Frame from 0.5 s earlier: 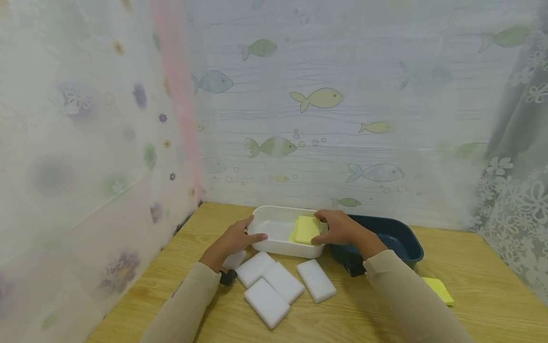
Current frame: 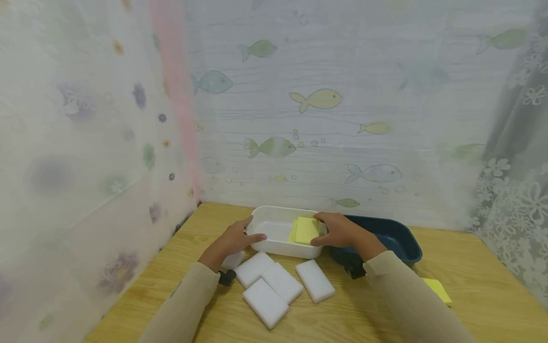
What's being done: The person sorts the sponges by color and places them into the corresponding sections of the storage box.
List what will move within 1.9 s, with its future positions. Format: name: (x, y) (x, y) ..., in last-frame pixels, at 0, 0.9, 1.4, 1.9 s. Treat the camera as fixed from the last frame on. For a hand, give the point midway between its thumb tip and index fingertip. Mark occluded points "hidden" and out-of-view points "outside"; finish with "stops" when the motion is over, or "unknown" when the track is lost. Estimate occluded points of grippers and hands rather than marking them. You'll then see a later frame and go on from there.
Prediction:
right hand: (308, 229) (329, 232) (374, 249) (410, 252)

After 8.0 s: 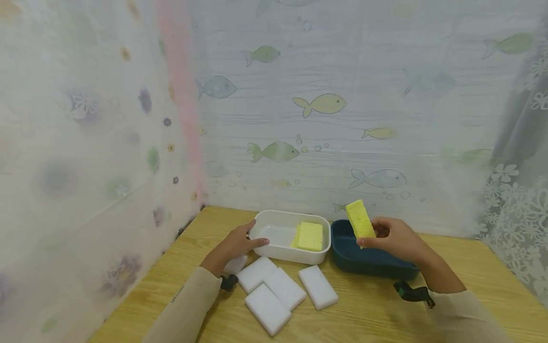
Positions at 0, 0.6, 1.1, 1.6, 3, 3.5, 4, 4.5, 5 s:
thin bright yellow sponge: (360, 222) (339, 217) (319, 214) (295, 217) (281, 236) stops
left hand: (259, 229) (259, 229) (259, 229) (259, 229) (259, 229) (259, 229) (260, 230) (260, 228) (270, 222)
right hand: (358, 235) (343, 229) (325, 222) (301, 224) (289, 227) (310, 226) (346, 228) (403, 231) (399, 240)

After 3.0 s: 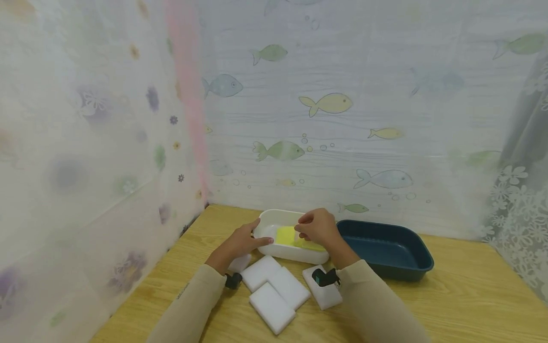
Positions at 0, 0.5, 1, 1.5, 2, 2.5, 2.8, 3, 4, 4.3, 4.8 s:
white sponge: (324, 290) (324, 290) (324, 290) (324, 290) (324, 290) (324, 290) (324, 290) (327, 286) (334, 280) (342, 272) (353, 254)
left hand: (263, 228) (263, 228) (264, 228) (264, 227) (275, 221) (305, 247) (321, 276) (322, 286) (326, 283) (333, 274) (343, 255)
right hand: (294, 226) (315, 226) (351, 228) (409, 233) (404, 242) (403, 245) stops

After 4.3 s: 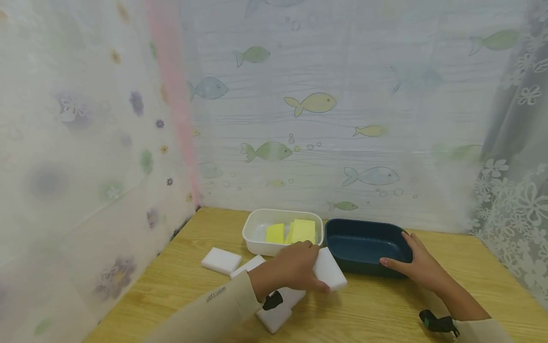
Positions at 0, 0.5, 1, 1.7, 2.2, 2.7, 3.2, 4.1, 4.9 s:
white sponge: (330, 270) (340, 251) (347, 238) (348, 236) (347, 241) (342, 246) stops
left hand: (321, 272) (331, 252) (341, 233) (342, 230) (342, 237) (340, 233) (334, 231) (309, 231) (287, 254)

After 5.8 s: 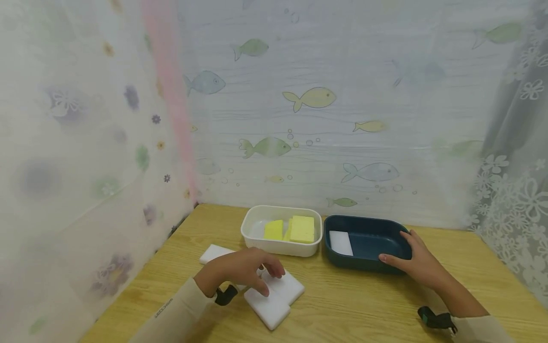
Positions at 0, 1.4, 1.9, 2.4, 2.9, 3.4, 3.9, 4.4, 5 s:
white sponge: (286, 286) (287, 279) (287, 277) (287, 279) (287, 279) (289, 276) (291, 275) (290, 272) (292, 266)
left hand: (273, 285) (272, 271) (273, 271) (274, 272) (273, 272) (275, 270) (279, 270) (279, 268) (283, 264)

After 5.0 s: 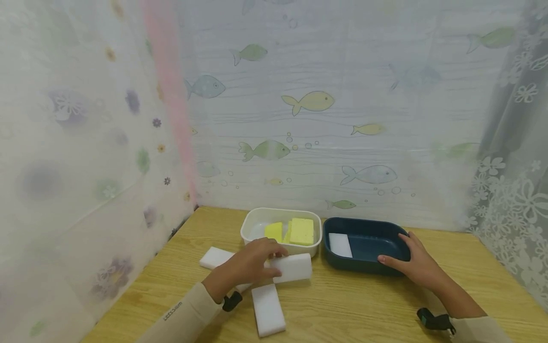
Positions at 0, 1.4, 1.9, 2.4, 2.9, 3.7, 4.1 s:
white sponge: (291, 268) (328, 227) (336, 224) (340, 230) (340, 234) (340, 240) (339, 240)
left hand: (282, 265) (316, 231) (326, 229) (331, 233) (330, 237) (332, 238) (329, 234)

